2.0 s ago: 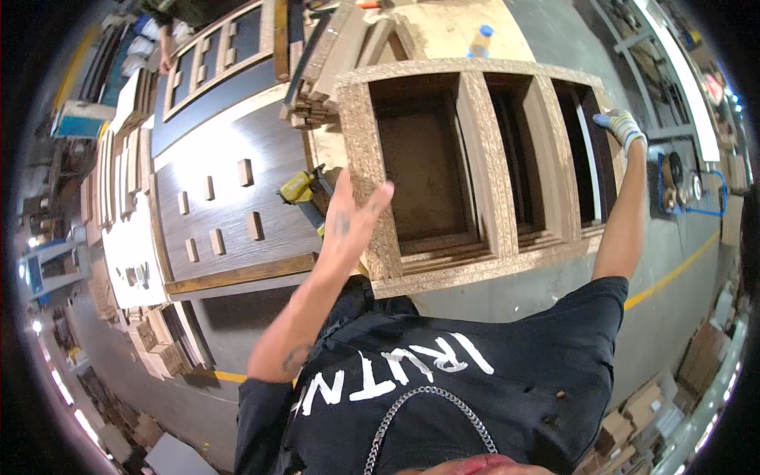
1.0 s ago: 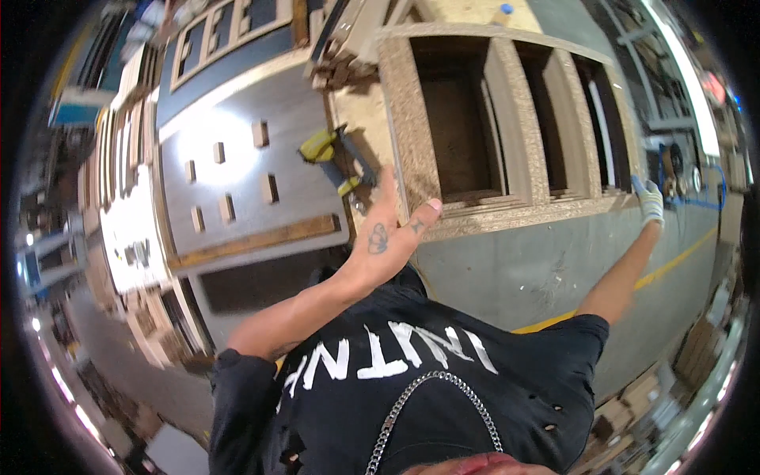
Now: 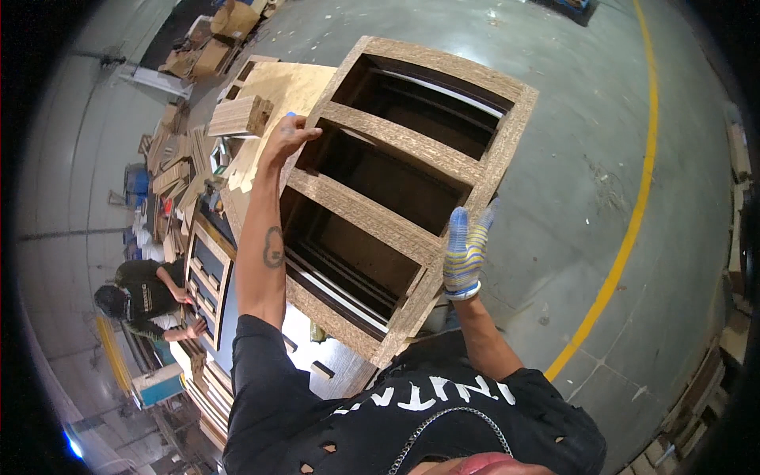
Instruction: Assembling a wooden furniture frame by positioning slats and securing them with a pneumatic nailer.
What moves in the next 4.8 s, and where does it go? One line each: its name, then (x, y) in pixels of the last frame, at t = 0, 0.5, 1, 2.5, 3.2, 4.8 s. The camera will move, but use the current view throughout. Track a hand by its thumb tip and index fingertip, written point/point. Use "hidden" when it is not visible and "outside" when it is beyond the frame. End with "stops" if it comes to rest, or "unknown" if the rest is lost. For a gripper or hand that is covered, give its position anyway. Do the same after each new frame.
stack of wooden frames: (392, 190) (387, 186) (396, 178) (378, 181) (392, 194) (351, 246)
left hand: (323, 131)/(309, 135) (296, 95)/(307, 111) (313, 95)/(308, 109) (274, 135)/(285, 147) (262, 193)/(269, 205) (352, 302)/(347, 290)
right hand: (456, 211)/(495, 199) (473, 218)/(485, 205) (469, 224)/(491, 203) (453, 248)/(472, 228) (438, 251)/(464, 230) (437, 293)/(442, 272)

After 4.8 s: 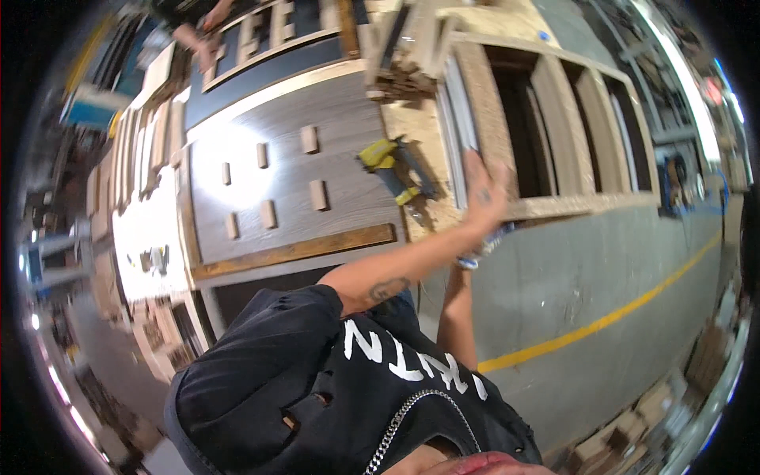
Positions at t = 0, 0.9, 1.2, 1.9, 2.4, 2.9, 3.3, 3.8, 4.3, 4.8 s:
stack of wooden frames: (546, 131) (515, 132) stops
wide particleboard slat: hidden hidden (169, 142) (170, 130) (170, 209) (213, 218) (209, 213) (195, 216) stops
white-edged particleboard slat: hidden hidden (165, 150) (170, 132) (164, 210) (155, 258) (158, 275) (169, 242) (329, 163) (335, 163)
left hand: (491, 159)/(458, 150) (198, 238)/(207, 236) (169, 205)/(174, 204) (191, 150)/(178, 146) (181, 230)/(192, 223) (171, 266)/(178, 267) (172, 284)/(179, 285) (186, 270)/(197, 263) (215, 257)/(222, 249) (212, 271)/(218, 268)
right hand: (473, 227)/(481, 218) (317, 223)/(326, 210) (296, 250)/(310, 240) (297, 252)/(312, 244) (213, 232)/(221, 222) (210, 222)/(232, 206) (206, 217)/(221, 202) (186, 237)/(205, 219) (334, 176)/(360, 160) (338, 176)/(362, 165)

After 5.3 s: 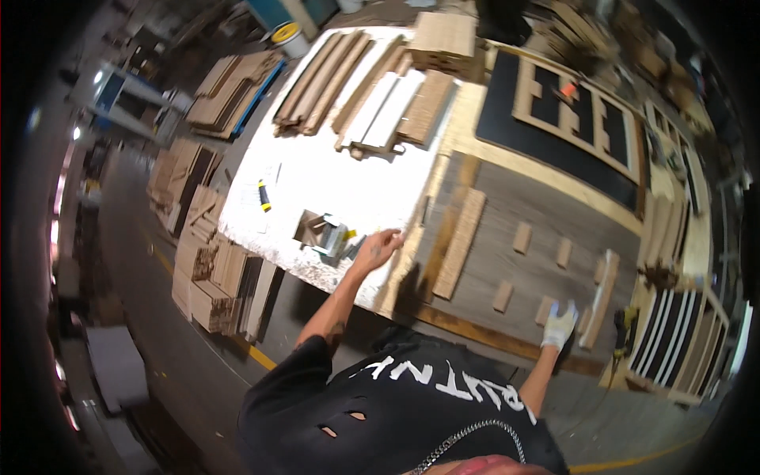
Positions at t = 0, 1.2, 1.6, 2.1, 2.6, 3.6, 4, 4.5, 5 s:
long wooden rail: hidden (350, 77) (347, 81) (350, 140) (533, 253) (511, 321) (508, 321) stops
long wooden rail: hidden (341, 76) (337, 77) (319, 144) (430, 275) (363, 322) (472, 292) (423, 203) (406, 221)
left hand: (402, 237)/(397, 232) (327, 117)/(315, 108) (331, 124)/(316, 115) (311, 224)/(334, 222) (403, 362)/(414, 332) (377, 374)/(363, 347) (431, 353)/(418, 329) (409, 248)/(397, 240) (478, 241)/(480, 214)
right hand: (556, 303)/(572, 301) (492, 357)/(504, 358) (486, 363)/(496, 363) (469, 289)/(485, 278) (513, 288)/(521, 276) (519, 330)/(522, 316) (515, 329)/(519, 317) (512, 334)/(524, 323) (467, 319)/(473, 305)

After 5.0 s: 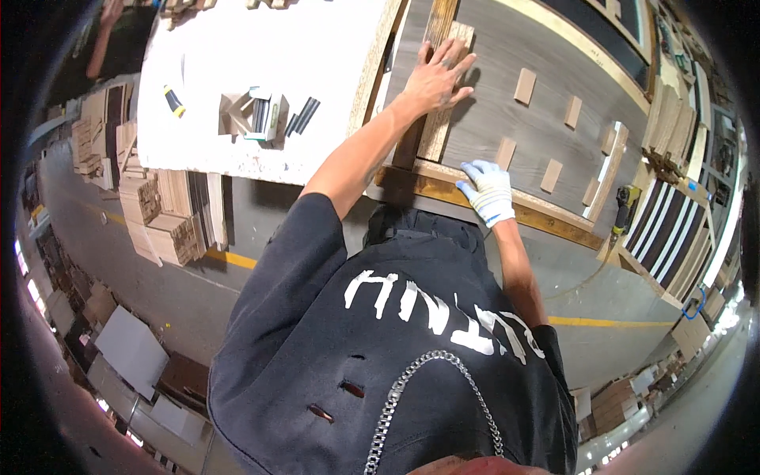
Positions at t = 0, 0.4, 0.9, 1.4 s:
right hand: (463, 183)/(468, 166) (451, 186)/(457, 169) (433, 172)/(440, 162) (432, 179)/(441, 162)

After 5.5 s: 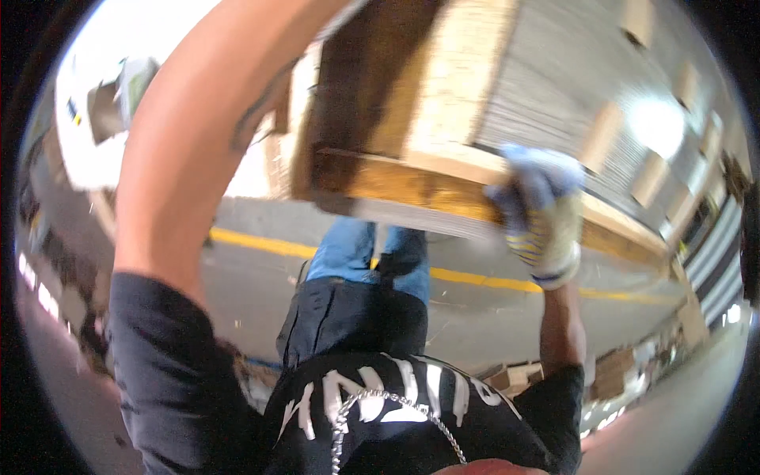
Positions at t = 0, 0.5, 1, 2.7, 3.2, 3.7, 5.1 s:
yellow pneumatic nailer: (707, 220) (692, 194) (714, 237) hidden hidden hidden (614, 293)
right hand: (496, 191)/(505, 154) (680, 193)/(694, 188) (700, 239)/(708, 231) unknown

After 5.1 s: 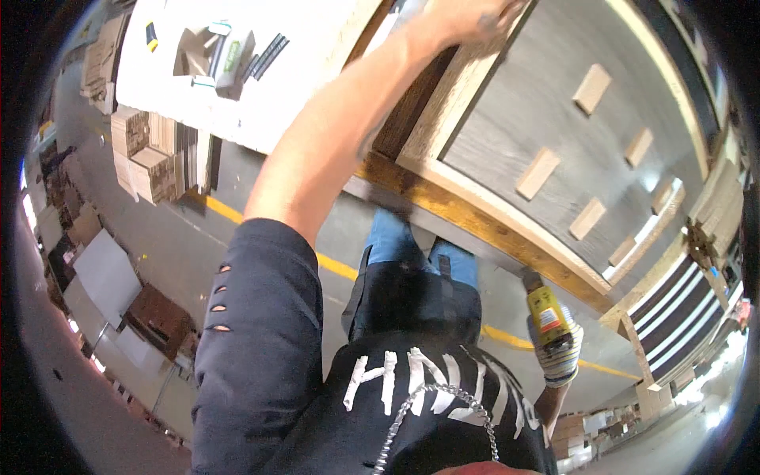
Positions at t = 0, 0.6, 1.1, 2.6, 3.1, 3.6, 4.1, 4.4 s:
yellow pneumatic nailer: (546, 315) (641, 271) (637, 285) stops
white-edged particleboard slat: hidden hidden hidden hidden hidden hidden (696, 335) (680, 318)
left hand: (521, 12)/outside (395, 116)/(359, 93) (403, 118)/(376, 97) outside outside (481, 178)/(492, 140) (500, 220)/(487, 190) (463, 205)/(443, 179)
right hand: (533, 321)/(548, 308) (629, 267)/(652, 266) (550, 114)/(570, 91) (445, 167)/(485, 128) (504, 174)/(526, 157) (550, 171)/(559, 143) (650, 260)/(660, 260) (635, 250)/(629, 248)

